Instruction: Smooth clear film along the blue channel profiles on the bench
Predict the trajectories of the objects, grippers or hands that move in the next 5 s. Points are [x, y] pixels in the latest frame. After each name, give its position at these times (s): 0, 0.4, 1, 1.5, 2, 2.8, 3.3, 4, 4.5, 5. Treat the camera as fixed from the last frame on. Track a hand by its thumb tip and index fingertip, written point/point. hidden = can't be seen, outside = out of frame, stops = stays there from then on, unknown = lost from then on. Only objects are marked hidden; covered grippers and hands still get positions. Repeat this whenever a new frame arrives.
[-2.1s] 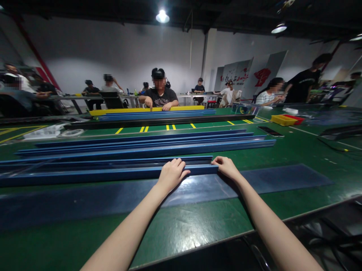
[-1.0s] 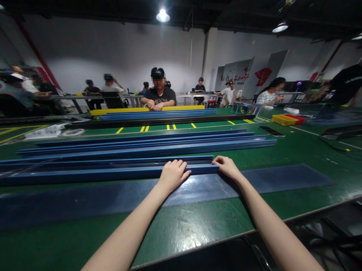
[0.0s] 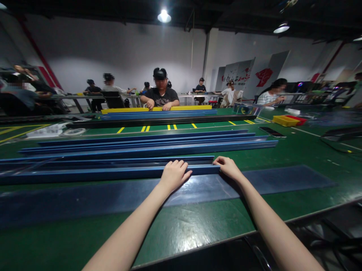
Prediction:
left hand: [191, 172]/[185, 170] [191, 172]/[186, 170] [191, 172]/[185, 170] [191, 172]/[185, 170] [188, 172]/[184, 169] [178, 172]/[175, 168] [179, 171]/[175, 167] stops
right hand: [215, 163]/[214, 166] [215, 163]/[214, 166] [215, 163]/[214, 166] [216, 162]/[215, 166] [210, 158]/[214, 165] [196, 168]/[200, 169] [212, 165]/[215, 166] [198, 165]/[202, 165] [172, 172]/[183, 166] [189, 168]/[193, 165]

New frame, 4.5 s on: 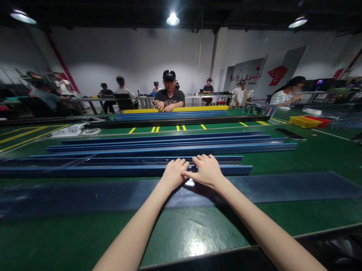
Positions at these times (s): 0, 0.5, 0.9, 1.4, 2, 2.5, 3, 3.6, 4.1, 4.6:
long blue channel profile lined with clear film: [128, 167] [128, 168] [129, 168] [132, 167] [137, 168] stops
right hand: [184, 173]/[195, 167] [201, 169]/[205, 167] [205, 169]/[210, 167] [213, 168]/[217, 168] [223, 167]/[227, 167] [222, 168]/[224, 167] [222, 168]/[223, 167] [222, 168]/[223, 167] [223, 168]/[226, 168] [224, 167]/[227, 168]

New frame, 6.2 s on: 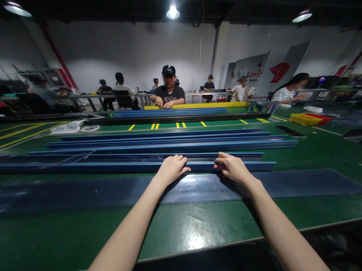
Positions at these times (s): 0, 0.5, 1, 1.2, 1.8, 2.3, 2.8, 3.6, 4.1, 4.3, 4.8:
long blue channel profile lined with clear film: [140, 163] [147, 164] [147, 164] [147, 164] [152, 164] [155, 164] stops
right hand: [216, 165]/[216, 168] [226, 164]/[227, 166] [209, 166]/[212, 164] [205, 166]/[208, 167] [215, 164]/[219, 168] stops

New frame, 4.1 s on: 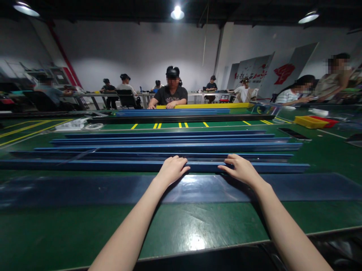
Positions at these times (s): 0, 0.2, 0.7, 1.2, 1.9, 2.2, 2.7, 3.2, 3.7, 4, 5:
long blue channel profile lined with clear film: [157, 163] [157, 163] [157, 164] [157, 163] [157, 163] [156, 163] [156, 162] [156, 163] [156, 163] [157, 162] [169, 163]
right hand: [220, 166]/[224, 167] [220, 166]/[224, 168] [220, 166]/[224, 168] [220, 166]/[224, 167] [220, 166]/[223, 167] [220, 166]/[223, 167] [220, 166]/[223, 167] [218, 166]/[223, 167] [207, 166]/[211, 167] [209, 165]/[212, 167] [222, 165]/[226, 166]

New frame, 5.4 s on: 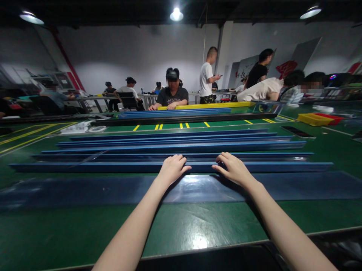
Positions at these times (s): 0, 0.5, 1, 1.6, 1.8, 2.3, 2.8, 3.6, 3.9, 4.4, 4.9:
long blue channel profile lined with clear film: [173, 163] [173, 164] [174, 164] [185, 164] stops
right hand: [214, 166]/[217, 165] [214, 165]/[217, 166] [214, 165]/[217, 166] [225, 165]/[229, 166] [226, 165]/[229, 165] [221, 166]/[226, 166] stops

